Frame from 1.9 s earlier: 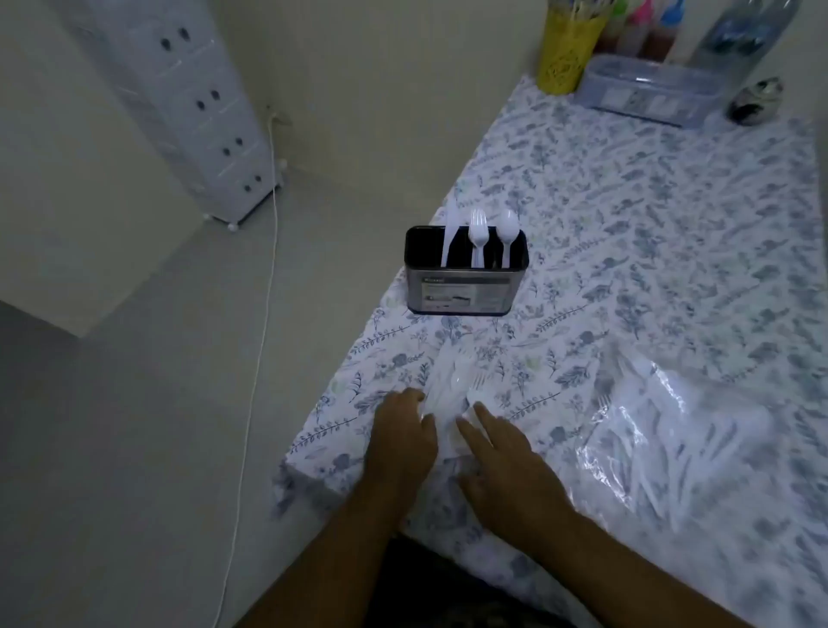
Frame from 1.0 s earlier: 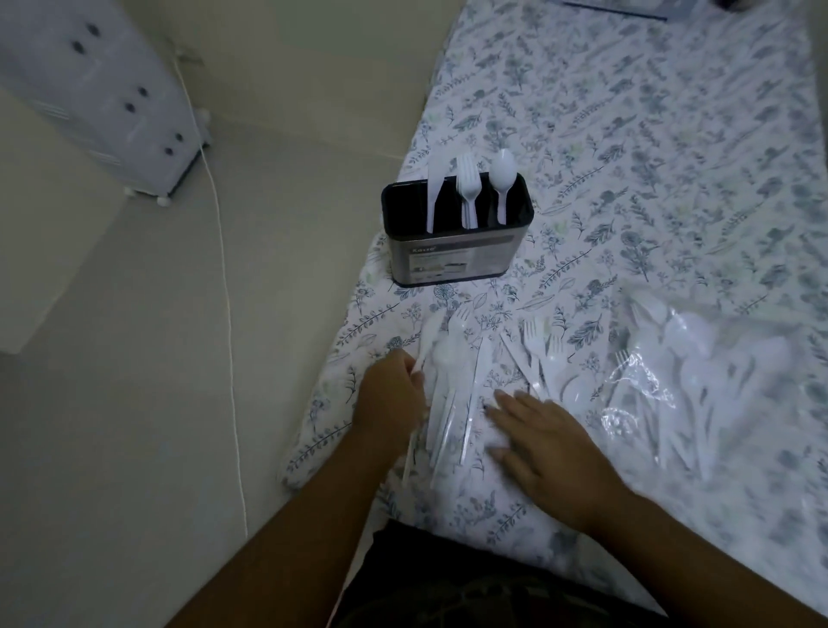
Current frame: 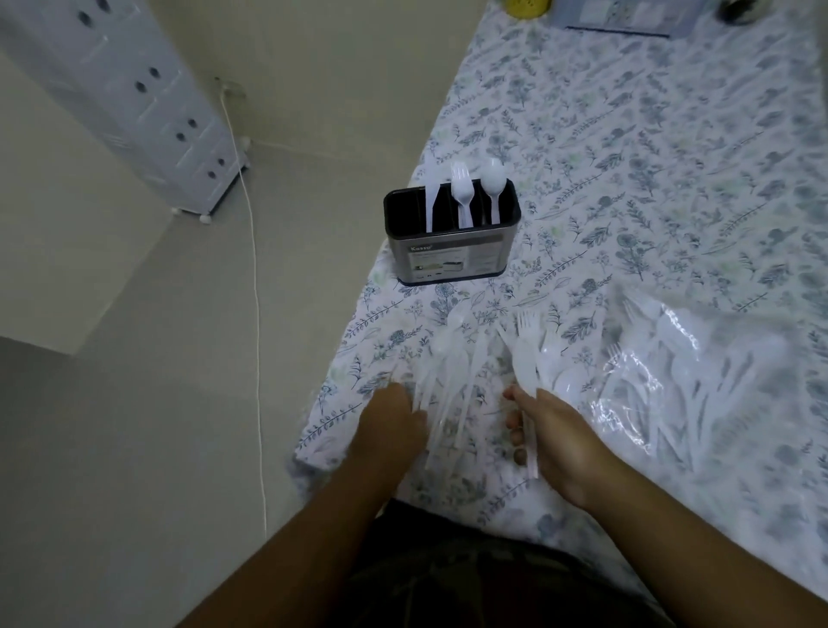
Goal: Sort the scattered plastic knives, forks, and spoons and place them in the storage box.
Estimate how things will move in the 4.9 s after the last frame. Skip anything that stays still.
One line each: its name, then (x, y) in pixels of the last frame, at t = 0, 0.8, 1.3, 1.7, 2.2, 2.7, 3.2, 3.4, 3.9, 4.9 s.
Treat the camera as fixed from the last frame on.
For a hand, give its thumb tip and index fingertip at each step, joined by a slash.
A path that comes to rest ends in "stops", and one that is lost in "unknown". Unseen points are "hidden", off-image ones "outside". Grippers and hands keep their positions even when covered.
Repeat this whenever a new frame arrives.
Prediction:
bunch of white plastic knives: (528, 401) (517, 406) (544, 419) (539, 418) (538, 419) (583, 415) (606, 395) (588, 362) (620, 392) (562, 327)
white plastic knife: hidden hidden (471, 375) (469, 399) hidden hidden hidden hidden hidden hidden
left hand: (422, 408)/(410, 410) (467, 408)/(461, 418) (478, 400)/(467, 389) (470, 420)/(463, 418) (529, 420)/(532, 420) (471, 400)/(470, 404) (554, 401)/(557, 414) (489, 363)/(533, 389) (546, 407)/(549, 360) (490, 336)/(550, 356)
right hand: (511, 392)/(501, 403) (496, 393)/(491, 405) (545, 392)/(512, 405) (521, 399)/(512, 405) (523, 408)/(508, 410) (572, 416)/(569, 402) (594, 378)/(600, 365) (572, 342)/(585, 331) (602, 417)/(594, 400) (539, 331)/(537, 324)

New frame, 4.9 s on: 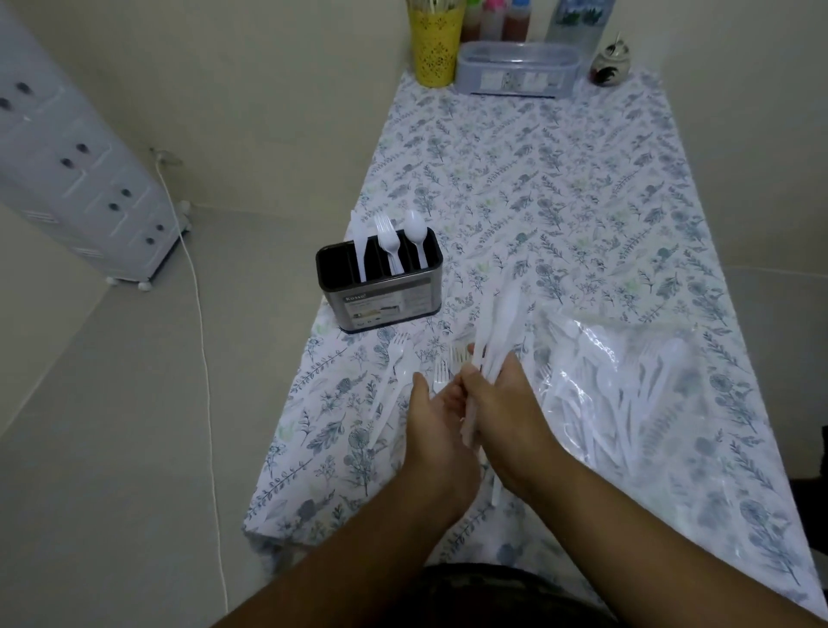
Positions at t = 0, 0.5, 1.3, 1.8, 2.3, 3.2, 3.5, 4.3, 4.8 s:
bunch of white plastic knives: (489, 356) (477, 383) (411, 362) (363, 212) (363, 251) stops
bunch of white plastic forks: (389, 369) (389, 369) (389, 369) (389, 369) (389, 369) (382, 388) (448, 409) (466, 415) (514, 436)
left hand: (425, 373)/(484, 384) (463, 390)/(463, 370) (408, 371)/(409, 345) (355, 225)/(350, 204) (348, 258)/(355, 261) (381, 404)/(376, 409) (447, 433)/(438, 430) (452, 428)/(456, 435) (443, 400)/(435, 419)
right hand: (467, 363)/(466, 357) (479, 372)/(465, 410) (417, 359)/(389, 356) (362, 226)/(347, 217) (374, 249)/(379, 272) (455, 403)/(448, 403) (441, 411)/(439, 430) (463, 398)/(462, 415) (508, 422)/(495, 425)

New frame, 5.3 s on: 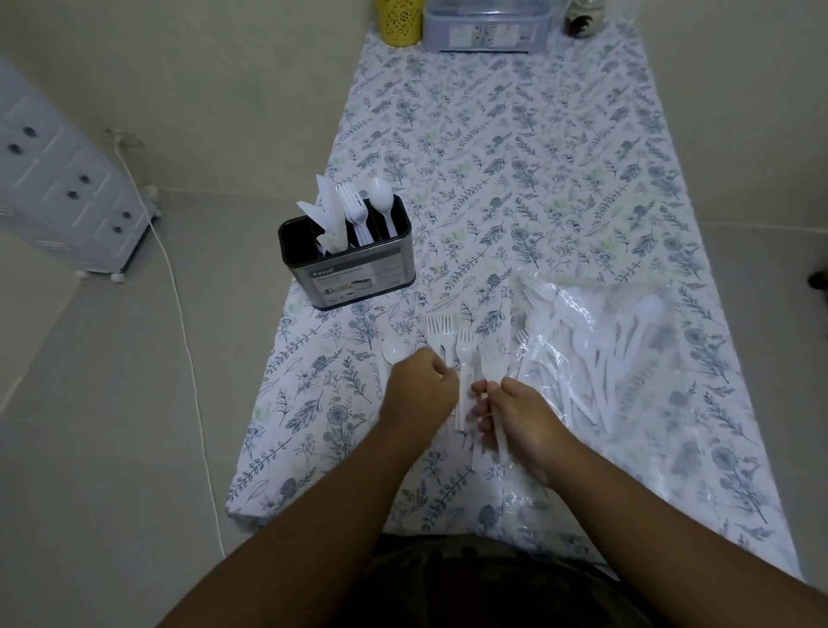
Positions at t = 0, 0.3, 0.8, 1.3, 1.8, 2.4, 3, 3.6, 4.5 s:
bunch of white plastic forks: (497, 404) (518, 411) (499, 406) (520, 404) (514, 399) (529, 405) (492, 399) (481, 403) (478, 404)
left hand: (450, 368)/(445, 375) (438, 354)/(432, 367) (480, 382)/(481, 395) (444, 368)/(443, 364) (485, 391)/(482, 390) (469, 382)/(456, 373) (480, 402)/(481, 389) (484, 383)/(475, 379) (485, 402)/(465, 379)
right hand: (490, 386)/(471, 396) (503, 394)/(489, 399) (485, 383)/(468, 396) (501, 391)/(490, 394) (497, 377)/(487, 389) (511, 402)/(508, 400) (487, 376)/(468, 382) (482, 391)/(458, 394) (481, 390)/(458, 400)

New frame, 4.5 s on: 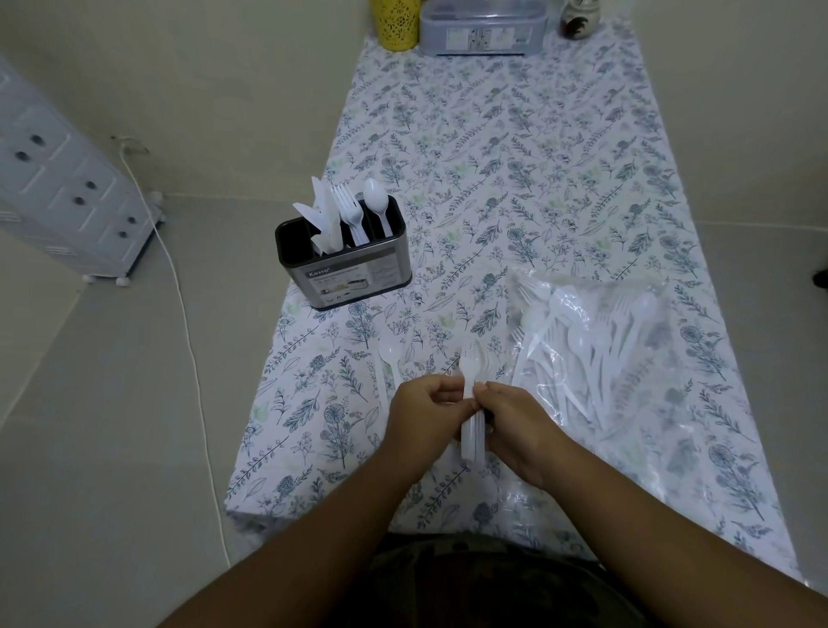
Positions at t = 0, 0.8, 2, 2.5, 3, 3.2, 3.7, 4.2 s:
bunch of white plastic forks: (472, 401) (469, 401) (463, 396) (453, 380) (396, 285) (359, 189) (350, 215) (350, 219)
left hand: (478, 399)/(459, 377) (470, 394)/(465, 378) (472, 404)/(472, 379) (446, 396)/(444, 365) (386, 281)/(385, 263) (341, 183)/(340, 166) (335, 217)/(323, 204) (386, 388)/(374, 394)
right hand: (475, 388)/(452, 397) (464, 390)/(463, 396) (468, 388)/(456, 389) (456, 390)/(451, 396) (397, 287)/(389, 279) (351, 187)/(344, 177) (364, 218)/(377, 232) (418, 340)/(417, 337)

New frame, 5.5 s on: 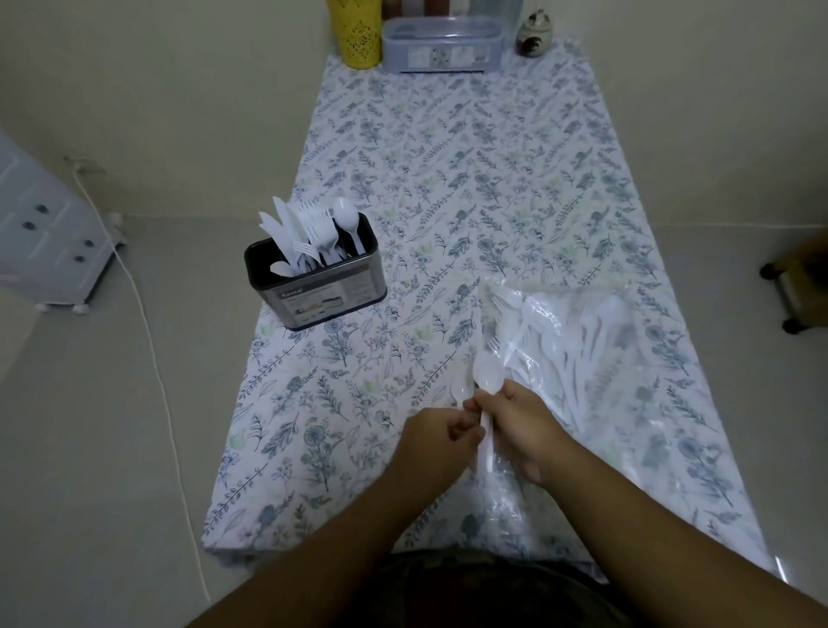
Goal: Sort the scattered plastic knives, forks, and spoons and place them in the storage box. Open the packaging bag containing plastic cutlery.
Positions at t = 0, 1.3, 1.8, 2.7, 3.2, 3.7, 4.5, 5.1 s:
bunch of white plastic spoons: (488, 404) (455, 398) (412, 355) (350, 227) stops
clear bag of plastic cutlery: (559, 369) (559, 369) (559, 369) (559, 369) (576, 381) (579, 382) (584, 384) (581, 389)
left hand: (479, 427)/(484, 434) (448, 382)/(443, 363) (399, 334)/(405, 326) (376, 251)/(384, 242) (489, 462)/(515, 447) (448, 476)/(463, 444) (465, 509)/(479, 460) (457, 487)/(485, 445)
right hand: (479, 392)/(473, 401) (449, 390)/(442, 365) (414, 332)/(412, 316) (415, 259)/(408, 250) (559, 474)/(552, 447) (500, 499)/(513, 472) (520, 441)/(521, 453) (539, 423)/(537, 420)

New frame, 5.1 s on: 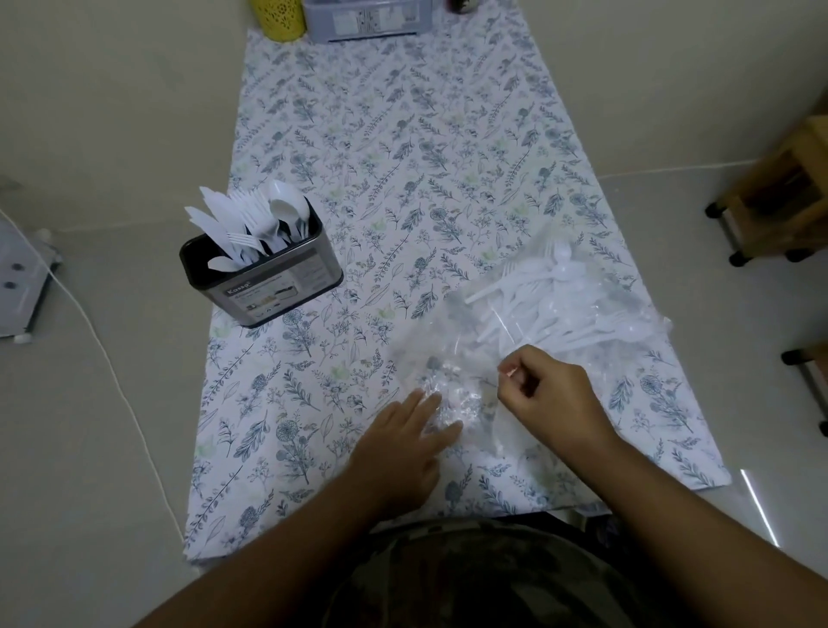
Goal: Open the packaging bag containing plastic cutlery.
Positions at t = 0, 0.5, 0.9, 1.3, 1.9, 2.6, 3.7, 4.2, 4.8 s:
clear bag of plastic cutlery: (537, 343) (522, 344) (478, 367) (469, 367) (472, 356) (480, 372) (494, 347) (488, 358) (498, 345)
left hand: (436, 457)/(458, 413) (448, 364)/(458, 379) (389, 367)/(423, 378) (367, 369)/(362, 359) (349, 358)/(355, 363) (360, 370)/(367, 373) (380, 375)/(381, 369) (381, 381)/(387, 380) (380, 381)/(396, 376)
right hand: (505, 383)/(502, 380) (450, 408)/(445, 379) (548, 329)/(548, 292) (549, 331)/(545, 313) (568, 304)/(561, 304) (527, 346)/(527, 301) (502, 315)/(495, 307) (506, 324)/(501, 319) (403, 413)/(439, 406)

